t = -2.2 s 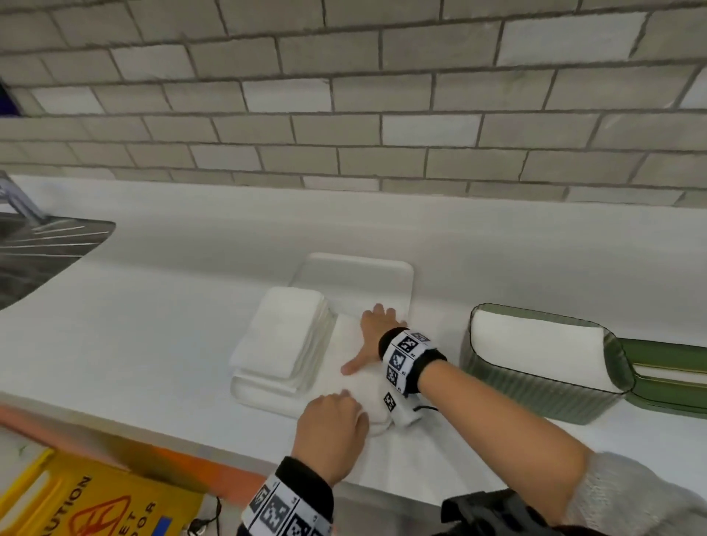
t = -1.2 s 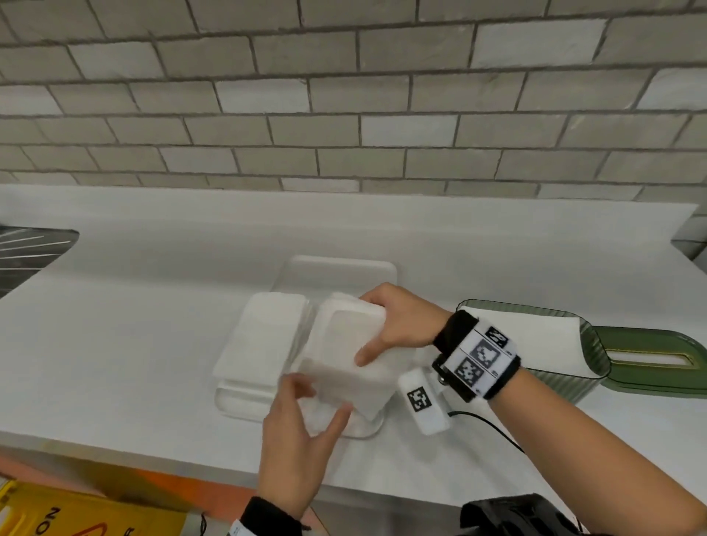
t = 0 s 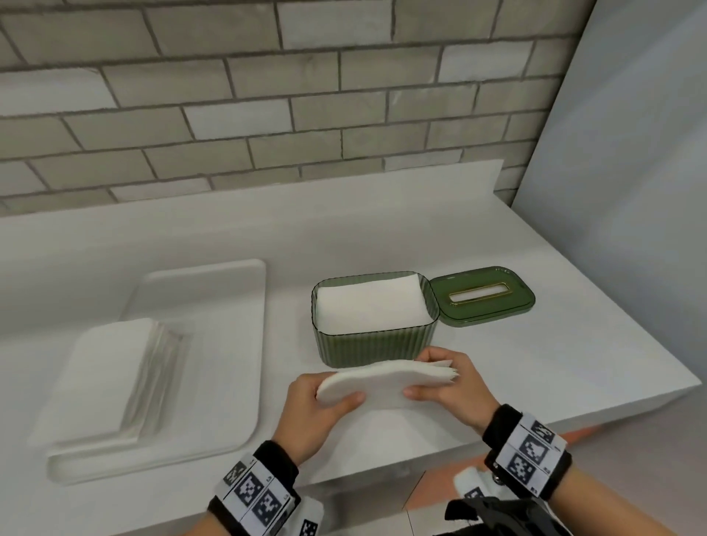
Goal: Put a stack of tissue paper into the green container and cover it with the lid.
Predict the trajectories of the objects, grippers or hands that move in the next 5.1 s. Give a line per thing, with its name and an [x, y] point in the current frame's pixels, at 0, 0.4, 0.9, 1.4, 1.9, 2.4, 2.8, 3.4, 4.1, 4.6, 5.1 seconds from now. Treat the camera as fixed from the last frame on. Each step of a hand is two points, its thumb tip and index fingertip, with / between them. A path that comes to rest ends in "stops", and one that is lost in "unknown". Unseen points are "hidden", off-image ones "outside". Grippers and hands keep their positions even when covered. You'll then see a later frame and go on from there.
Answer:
stack of white tissue paper: [387, 381] [374, 285] [377, 306] [378, 309] [379, 304] [378, 313] [378, 308] [372, 303] [381, 301] [390, 298] [393, 295]
left hand: [366, 396]/[362, 386] [340, 289]/[310, 251] [345, 312]/[332, 298] [339, 328]/[355, 296] [358, 320]/[363, 300] [344, 327]/[374, 298] [350, 333]/[360, 316] [340, 319]/[330, 318] [380, 312]/[373, 311] [390, 311]/[380, 311] [379, 291]/[373, 296]
right hand: [402, 398]/[419, 378] [409, 279]/[423, 246] [410, 305]/[409, 279] [414, 324]/[402, 294] [399, 317]/[392, 293] [406, 319]/[382, 292] [434, 317]/[417, 310] [419, 303]/[418, 301] [421, 291]/[420, 288] [429, 298]/[426, 292] [420, 295]/[418, 287]

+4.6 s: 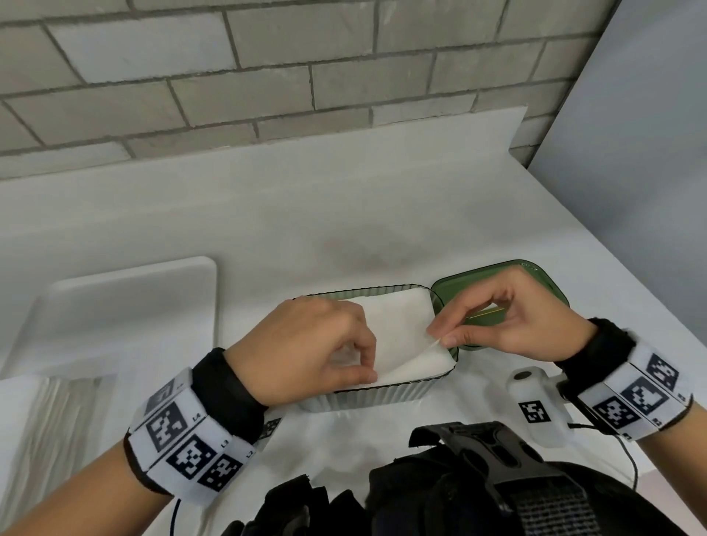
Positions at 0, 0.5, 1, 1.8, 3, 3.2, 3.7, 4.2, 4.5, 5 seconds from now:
stack of white tissue paper: [384, 336] [390, 337] [377, 341] [363, 354] hidden hidden hidden hidden hidden hidden
green lid with gold-rimmed slot: [495, 303] [495, 303] [495, 303] [466, 291] [379, 333] [362, 329] [353, 332] [349, 334] [353, 335] [364, 343]
left hand: [387, 374]/[371, 366] [370, 339]/[361, 347] [355, 328]/[344, 341] [356, 343]/[350, 344] [300, 366]/[303, 353] [312, 372]/[305, 350] [319, 360]/[310, 338] [302, 354]/[300, 332] [255, 334]/[264, 308] [291, 348]/[286, 296]
right hand: [443, 343]/[438, 333] [434, 354]/[428, 333] [464, 261]/[465, 260] [516, 378]/[448, 231] [416, 398]/[372, 265] [390, 391]/[352, 266] [376, 396]/[340, 272] [371, 400]/[335, 293] [371, 397]/[340, 286] [394, 405]/[355, 291]

